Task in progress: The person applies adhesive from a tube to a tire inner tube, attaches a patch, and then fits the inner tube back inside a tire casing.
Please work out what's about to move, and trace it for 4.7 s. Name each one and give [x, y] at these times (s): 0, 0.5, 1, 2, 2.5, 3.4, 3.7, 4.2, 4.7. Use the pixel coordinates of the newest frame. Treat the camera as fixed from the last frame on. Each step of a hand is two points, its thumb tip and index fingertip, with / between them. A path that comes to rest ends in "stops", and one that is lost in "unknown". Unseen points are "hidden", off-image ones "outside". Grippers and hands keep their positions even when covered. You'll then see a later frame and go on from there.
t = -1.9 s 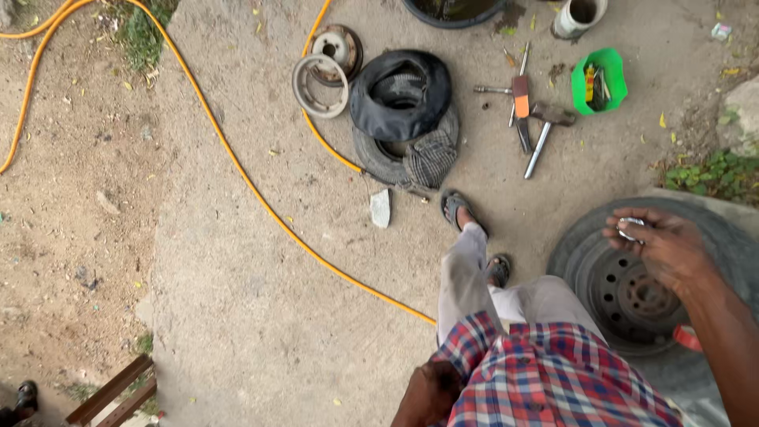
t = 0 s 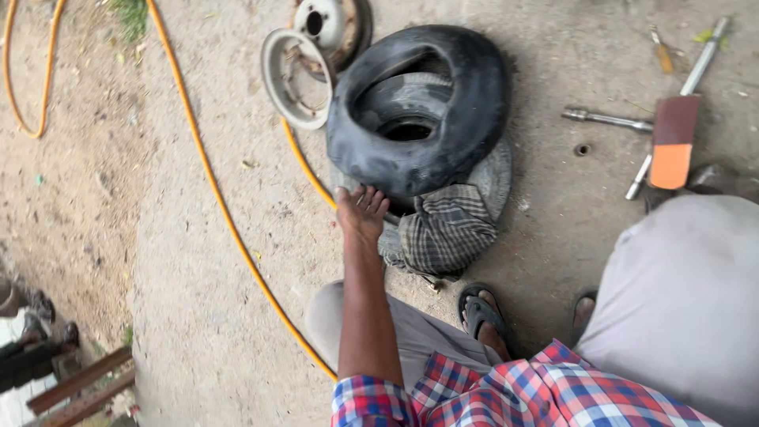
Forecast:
black rubber inner tube: [417, 109] [428, 119] [401, 160] [410, 160] stops
yellow adhesive tube: hidden hidden hidden [431, 296] [443, 273] [506, 241] [487, 226] [485, 223] [456, 223]
small white tube cap: hidden hidden hidden [362, 290] [374, 269] [406, 302] [391, 291] [390, 289] [380, 283]
left hand: [340, 191]/[363, 190] [347, 163]/[365, 159] [362, 244]/[376, 237] [367, 295]/[395, 270] [381, 279]/[406, 252] [408, 306]/[410, 300] [393, 301]/[391, 288] [392, 301]/[384, 286] [384, 294]/[376, 280]

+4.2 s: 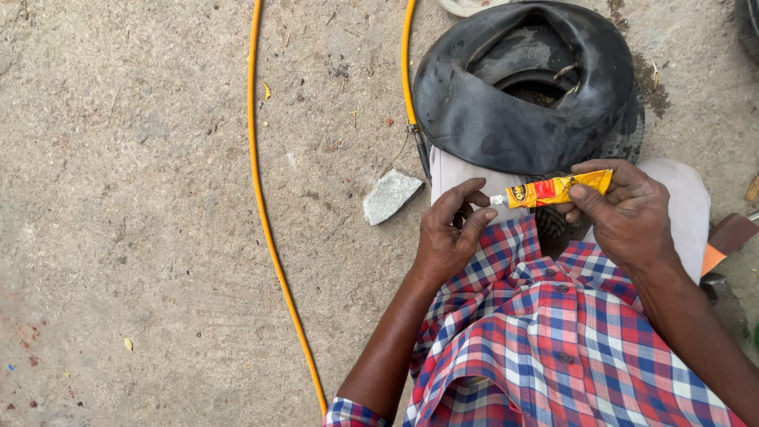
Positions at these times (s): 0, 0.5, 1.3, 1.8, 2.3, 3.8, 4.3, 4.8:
yellow adhesive tube: [555, 190] [532, 173] [538, 171] [548, 135] [540, 131] [531, 125] [550, 112] [567, 125]
small white tube cap: [496, 199] [476, 187] [485, 181] [490, 142] [477, 151] [475, 149] [473, 145] [498, 132]
left hand: [490, 212]/[486, 193] [475, 200]/[470, 181] [482, 188]/[481, 181] [488, 140]/[485, 142] [472, 153]/[470, 152] [470, 151]/[469, 153] [469, 146]/[469, 148] [490, 135]/[499, 132]
right hand: [575, 188]/[573, 171] [551, 168]/[547, 156] [557, 164]/[553, 155] [564, 130]/[565, 124] [556, 125]/[556, 122] [544, 117]/[548, 114] [564, 105]/[567, 102] [595, 117]/[594, 111]

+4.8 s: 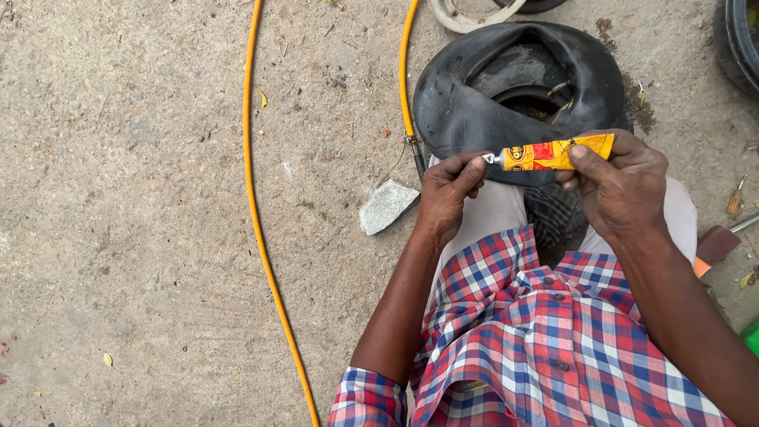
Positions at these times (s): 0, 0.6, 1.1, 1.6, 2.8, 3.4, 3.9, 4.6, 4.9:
black rubber inner tube: [518, 101] [518, 101] [518, 101] [518, 101] [518, 101] [507, 92] [485, 87] stops
yellow adhesive tube: [554, 154] [561, 153] [558, 155] [562, 161] outside hidden hidden hidden hidden
small white tube cap: [487, 158] [495, 155] [497, 159] [500, 160] outside hidden hidden hidden hidden
left hand: [480, 161]/[488, 157] [494, 164]/[494, 156] [494, 174]/[495, 154] [498, 164]/[493, 151] [401, 174]/[396, 175] [418, 142]/[403, 150] [415, 135]/[393, 140] stops
right hand: [580, 147]/[579, 141] [585, 151]/[584, 144] [585, 150]/[582, 146] [588, 156]/[586, 151] outside [566, 172]/[561, 164] [486, 161]/[456, 141] stops

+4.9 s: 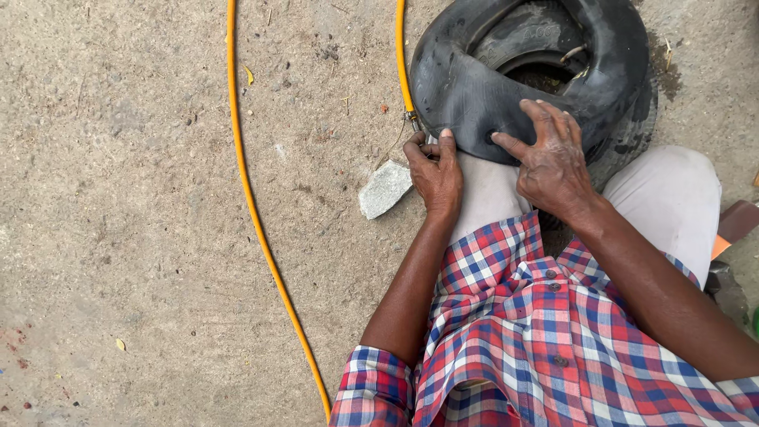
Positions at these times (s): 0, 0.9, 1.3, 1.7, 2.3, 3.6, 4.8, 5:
right hand: [525, 158]/[493, 142] [523, 154]/[491, 139] [528, 156]/[498, 142] [527, 152]/[496, 135] [528, 151]/[501, 136] [531, 150]/[508, 135] [529, 147]/[501, 129] [528, 144]/[501, 129]

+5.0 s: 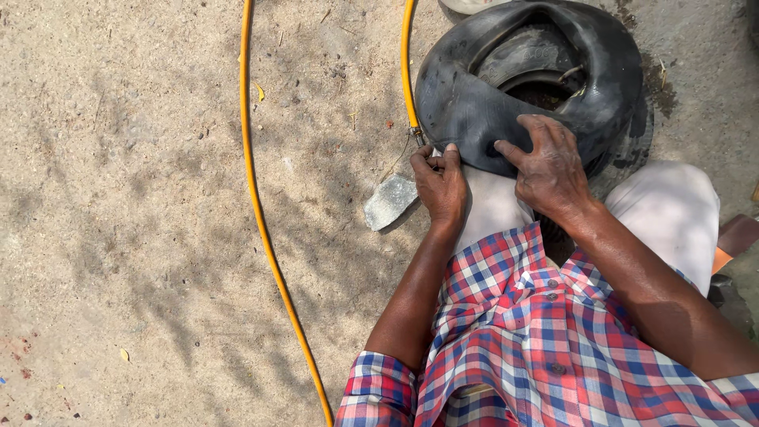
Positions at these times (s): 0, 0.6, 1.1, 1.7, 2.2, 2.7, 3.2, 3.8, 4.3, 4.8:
round rubber repair patch: hidden hidden hidden [444, 174] [568, 189] [576, 202] [579, 205] [574, 207] [570, 204] [556, 194]
blue patch backing piece: hidden hidden hidden hidden hidden [562, 193] [567, 196] [563, 199] [560, 198] [661, 39]
blue patch backing piece: hidden hidden hidden hidden hidden [582, 210] [583, 212] [577, 212] [570, 203] [565, 196]
left hand: [453, 148]/[431, 148] [453, 146]/[433, 146] [451, 145]/[434, 147] [429, 150]/[446, 145] [526, 169]/[558, 163] [558, 196]/[560, 179] [567, 207]/[562, 175] [565, 206]/[561, 177] [565, 208]/[563, 181] [550, 200]/[536, 173]
right hand: [525, 162]/[499, 149] [527, 169]/[503, 157] [524, 160]/[497, 145] [577, 163]/[573, 139] [575, 195]/[588, 165] [585, 219]/[607, 179] [581, 223]/[612, 185] [574, 220]/[611, 171] [585, 202]/[611, 162] [579, 201]/[584, 165]

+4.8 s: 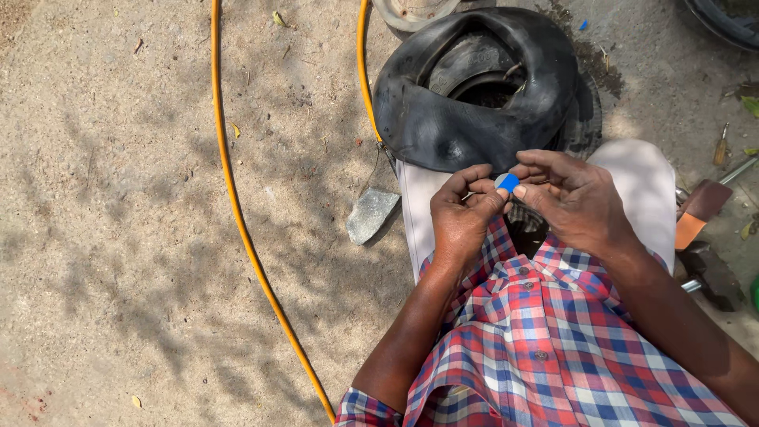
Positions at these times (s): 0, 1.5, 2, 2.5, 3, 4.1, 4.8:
round rubber repair patch: [506, 184] [507, 196] [498, 188] [493, 189] [484, 129] [492, 120] [469, 159]
blue patch backing piece: [510, 184] [511, 197] [649, 93] stops
left hand: [502, 190]/[487, 167] [501, 195]/[488, 184] [481, 190]/[467, 180] [479, 191]/[467, 181] [425, 181]/[423, 180] [432, 163]/[456, 160] [437, 163]/[468, 162]
right hand: [527, 187]/[526, 153] [519, 193]/[525, 168] [619, 163]/[643, 118] [506, 199]/[493, 186] [495, 127]/[493, 96] [498, 112]/[495, 90] [475, 149]/[474, 127]

